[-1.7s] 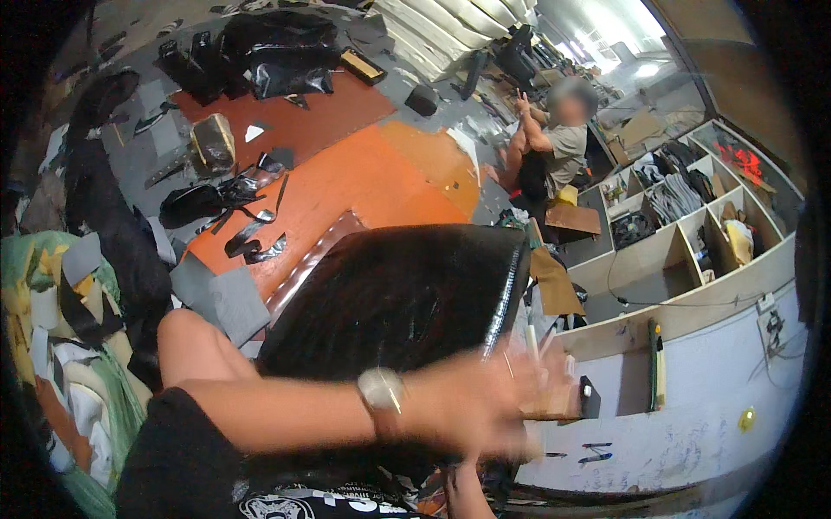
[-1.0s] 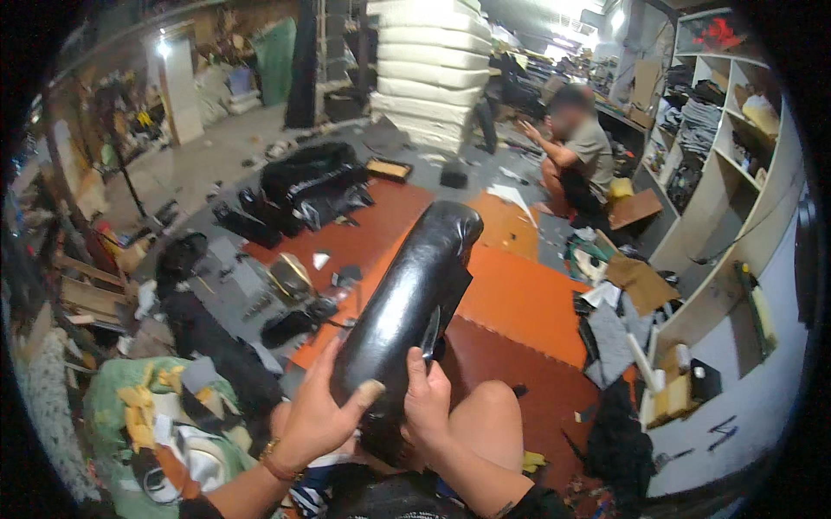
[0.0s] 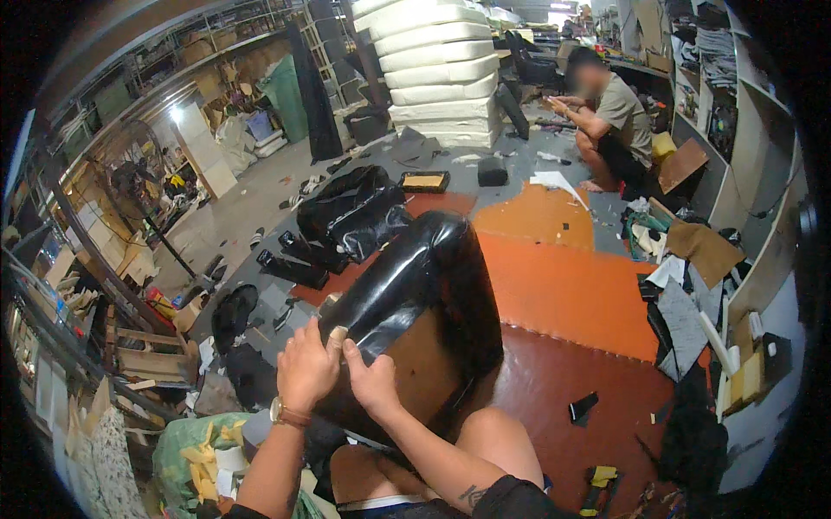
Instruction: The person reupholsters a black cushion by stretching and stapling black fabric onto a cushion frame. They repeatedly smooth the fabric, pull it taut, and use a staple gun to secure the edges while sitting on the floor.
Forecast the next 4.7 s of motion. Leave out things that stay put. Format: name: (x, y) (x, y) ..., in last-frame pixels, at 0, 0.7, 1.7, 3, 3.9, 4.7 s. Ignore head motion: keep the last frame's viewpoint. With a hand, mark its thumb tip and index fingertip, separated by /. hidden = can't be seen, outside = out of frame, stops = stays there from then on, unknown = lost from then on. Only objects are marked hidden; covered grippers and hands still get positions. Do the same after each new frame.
black quilted leather cushion: (409, 324) (397, 324) (381, 345) (387, 340) (414, 345) (478, 372)
yellow and black staple gun: (599, 490) (599, 490) (360, 370) (326, 422) (584, 422) (601, 474)
left hand: (338, 336)/(310, 322) (332, 363)/(287, 322) (364, 365)/(310, 325) (319, 355)/(313, 332) (393, 393)/(332, 351) (414, 450)/(390, 367)
right hand: (345, 344)/(354, 372) (533, 412)/(534, 412) (415, 364)/(420, 349) (361, 433)/(363, 413) (585, 415)/(585, 400) (553, 347)/(523, 335)

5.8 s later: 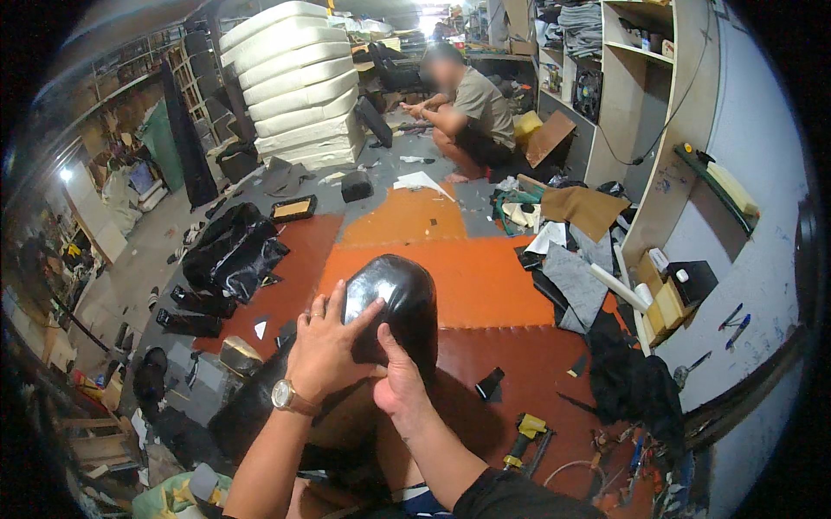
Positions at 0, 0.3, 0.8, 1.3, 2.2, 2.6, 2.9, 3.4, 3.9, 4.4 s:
black quilted leather cushion: (344, 363) (341, 361) (327, 364) (316, 372) (321, 362) (324, 360) (324, 362) (334, 361) (328, 385) (299, 390)
yellow and black staple gun: (526, 441) (526, 441) (526, 441) (528, 424) (405, 349) (396, 354) (384, 368) (460, 374) hidden hidden
left hand: (378, 377)/(376, 303) (377, 327)/(342, 275) (392, 334)/(347, 279) (390, 328)/(347, 273) (363, 351)/(329, 281) (342, 372)/(308, 304) (339, 373)/(307, 304) (322, 384)/(278, 321) (296, 430)/(282, 380) (338, 481)/(306, 437)
right hand: (386, 326)/(375, 320) (382, 337)/(375, 329) (477, 389)/(479, 383) (509, 429)/(519, 421) (404, 355)/(414, 338) (397, 368)/(403, 356) (386, 379)/(393, 365) (461, 385)/(469, 371) (444, 376)/(459, 348) (318, 393)/(338, 353)

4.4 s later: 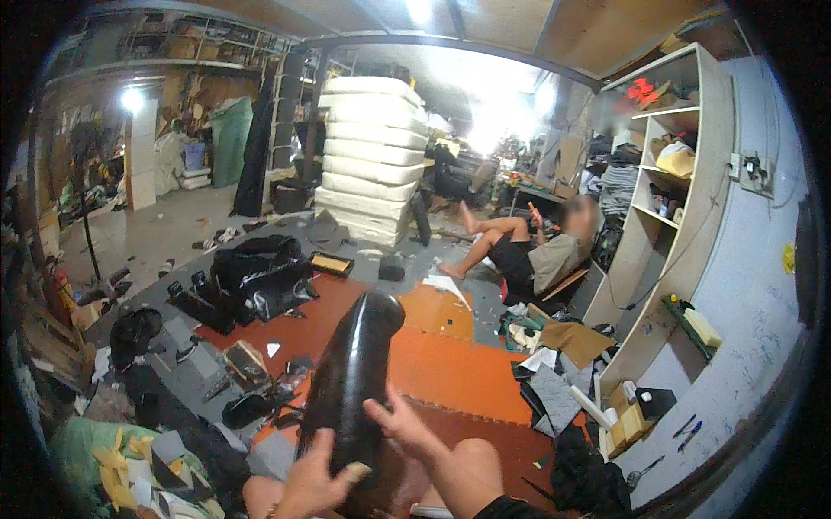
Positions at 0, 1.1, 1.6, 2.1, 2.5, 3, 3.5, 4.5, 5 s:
black quilted leather cushion: (351, 396) (361, 433) (357, 448) (371, 427) (422, 408) (468, 410) (483, 432) (465, 429) (461, 408)
left hand: (367, 472)/(340, 435) (325, 489)/(289, 454) (264, 472)/(258, 478) (286, 436)/(309, 446) (415, 432)/(429, 451) (422, 377)/(427, 390) (432, 362)/(421, 370) (469, 381)/(462, 384) (485, 362)/(471, 375)
right hand: (366, 402)/(379, 383) (418, 429)/(430, 408) (452, 470)/(444, 488) (469, 443)/(485, 446) (426, 476)/(437, 422) (504, 438)/(519, 390) (518, 444)/(527, 400) (518, 403)/(509, 384) (515, 374)/(504, 370)

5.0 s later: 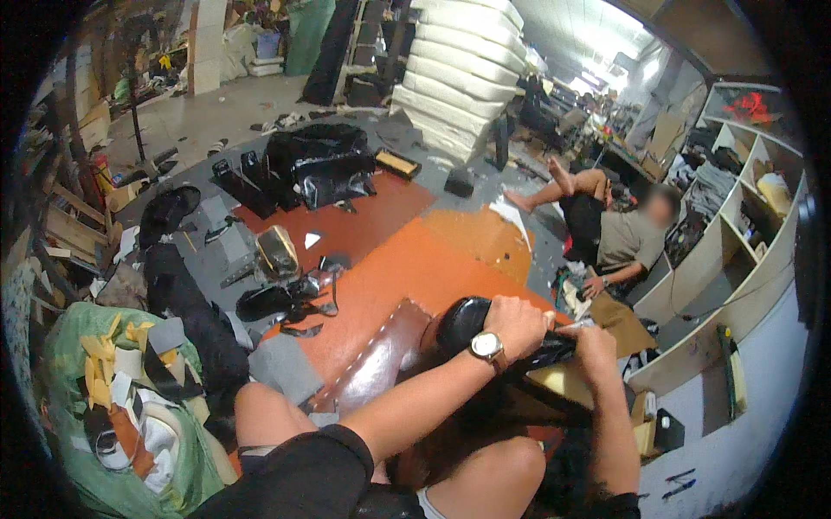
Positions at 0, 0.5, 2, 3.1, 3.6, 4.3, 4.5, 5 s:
black quilted leather cushion: (500, 363) (500, 364) (500, 400) (537, 418) (543, 419) (531, 407) (531, 408) (518, 416)
left hand: (546, 320)/(524, 329) (550, 320)/(522, 332) (577, 380)/(542, 380) (521, 437)/(529, 428) (540, 437)/(545, 431) (537, 420)/(530, 411) (531, 435)/(526, 418) (519, 437)/(518, 439)
right hand: (570, 345)/(560, 336) (573, 354)/(561, 333) (596, 413)/(599, 396) (582, 469)/(592, 448) (577, 461)/(587, 461) (554, 425)/(557, 409) (546, 438)/(552, 417) (543, 448)/(543, 455)

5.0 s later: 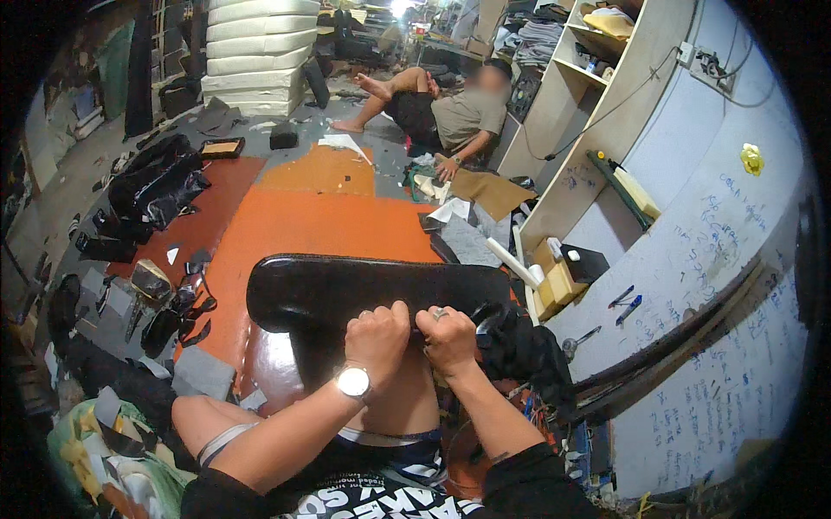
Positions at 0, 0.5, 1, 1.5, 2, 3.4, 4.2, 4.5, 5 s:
black quilted leather cushion: (377, 305) (376, 279) (371, 338) (375, 356) (378, 333) (389, 348) (394, 363) (395, 355) (400, 351)
left hand: (390, 324)/(390, 326) (299, 219)/(275, 203) (293, 372)/(267, 331) (291, 413)/(265, 370) (297, 362)/(268, 325) (281, 365)/(260, 334) (368, 420)/(338, 358) (382, 414)/(355, 357) (398, 389)/(377, 350)
right hand: (423, 325)/(426, 331) (415, 270)/(417, 276) (435, 439)/(436, 434) (436, 460)/(439, 457) (430, 416)/(437, 415) (412, 378)/(414, 381) (444, 440)/(426, 439) (456, 419)/(431, 414) (470, 404)/(421, 388)

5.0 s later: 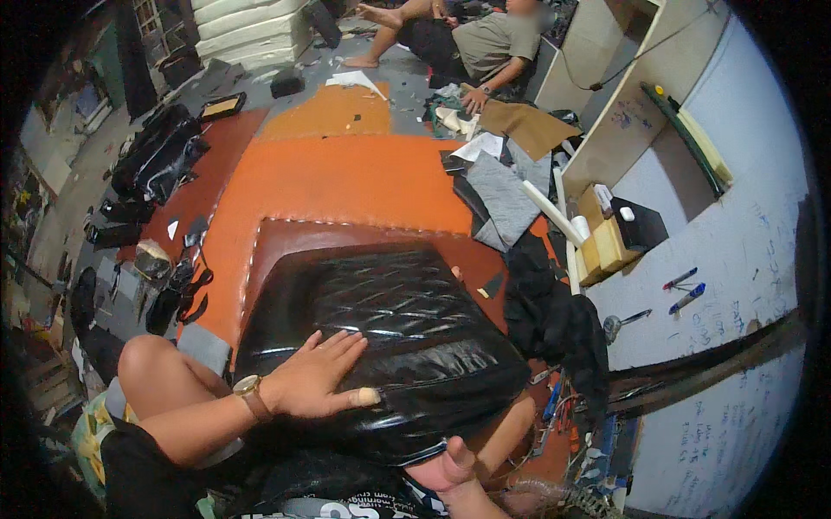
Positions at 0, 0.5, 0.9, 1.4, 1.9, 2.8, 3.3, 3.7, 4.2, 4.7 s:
black quilted leather cushion: (379, 350) (388, 343) (389, 344) (398, 339) (393, 334) (386, 342) (391, 344) (392, 343) (352, 337) (346, 247)
left hand: (371, 400)/(359, 340) (375, 432)/(372, 363) (381, 390)/(380, 347) (398, 393)/(401, 342) (404, 396)/(407, 340) (390, 453)/(416, 412) (478, 472)/(497, 451) (310, 362)/(305, 353) (202, 276)/(213, 272) (238, 161)/(244, 186)
right hand: (456, 438)/(404, 398) (406, 418)/(393, 390) (434, 423)/(410, 394) (489, 420)/(441, 365) (475, 401)/(433, 362) (439, 426)/(416, 407) (454, 431)/(453, 409) (436, 431)/(431, 430) (389, 360)/(376, 352) (383, 218)/(395, 222)

